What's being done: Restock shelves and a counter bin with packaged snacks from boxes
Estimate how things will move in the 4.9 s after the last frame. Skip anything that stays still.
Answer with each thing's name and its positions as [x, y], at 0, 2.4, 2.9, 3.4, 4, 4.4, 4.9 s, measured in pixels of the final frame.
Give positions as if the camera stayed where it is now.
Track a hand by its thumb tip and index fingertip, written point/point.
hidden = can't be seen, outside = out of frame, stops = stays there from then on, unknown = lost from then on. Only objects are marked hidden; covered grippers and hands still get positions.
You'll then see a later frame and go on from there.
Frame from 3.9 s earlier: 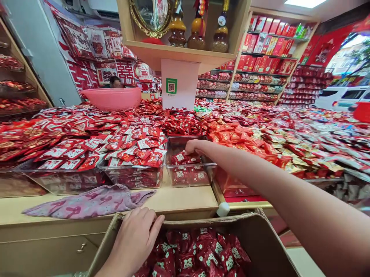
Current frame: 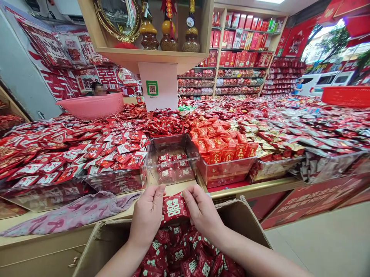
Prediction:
dark red snack packet: [174, 207] [163, 158] stops
dark red snack packet: hidden hidden hidden hidden [175, 200] [174, 193] [174, 188]
left hand: [163, 188]/[164, 199] [142, 202]/[142, 206] [141, 201]/[141, 204] [142, 203]/[142, 202] [175, 187]/[177, 193] [168, 178]/[172, 181] [170, 185]/[170, 185]
right hand: [187, 194]/[185, 199] [158, 155]/[160, 152] [150, 190]/[149, 193] [190, 269]/[186, 266] [180, 180]/[182, 186] [183, 179]/[188, 192] [181, 184]/[181, 190]

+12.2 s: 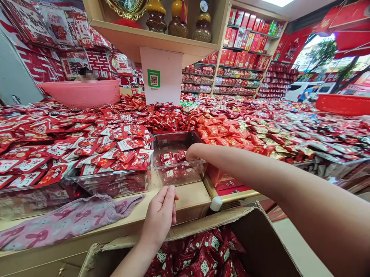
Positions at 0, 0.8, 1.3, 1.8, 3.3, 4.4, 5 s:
dark red snack packet: hidden hidden hidden hidden [187, 197] [197, 203] hidden
left hand: [174, 188]/[178, 201] [175, 188]/[177, 200] [176, 186]/[179, 198] [177, 188]/[181, 200] [178, 189]/[186, 188] [182, 195]/[182, 186] [188, 200]/[190, 195]

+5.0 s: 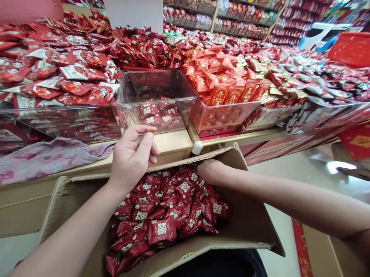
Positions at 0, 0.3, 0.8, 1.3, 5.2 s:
dark red snack packet: hidden hidden [173, 152] [170, 162] hidden
left hand: [152, 136]/[156, 132] [161, 141]/[163, 139] [163, 143]/[172, 140] [166, 149]/[165, 138] unknown
right hand: [197, 175]/[199, 177] [209, 180]/[207, 179] [177, 174]/[178, 178] [168, 135]/[180, 150] [187, 35]/[192, 43]

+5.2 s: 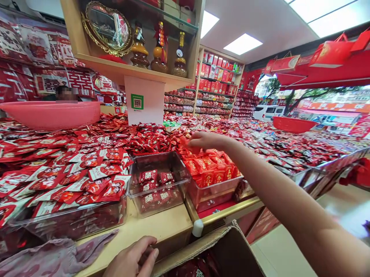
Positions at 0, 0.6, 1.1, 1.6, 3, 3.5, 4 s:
right hand: [187, 147]/[190, 150] [219, 137]/[220, 142] [219, 144]/[219, 146] [168, 182]/[166, 182] [163, 193]/[167, 190] unknown

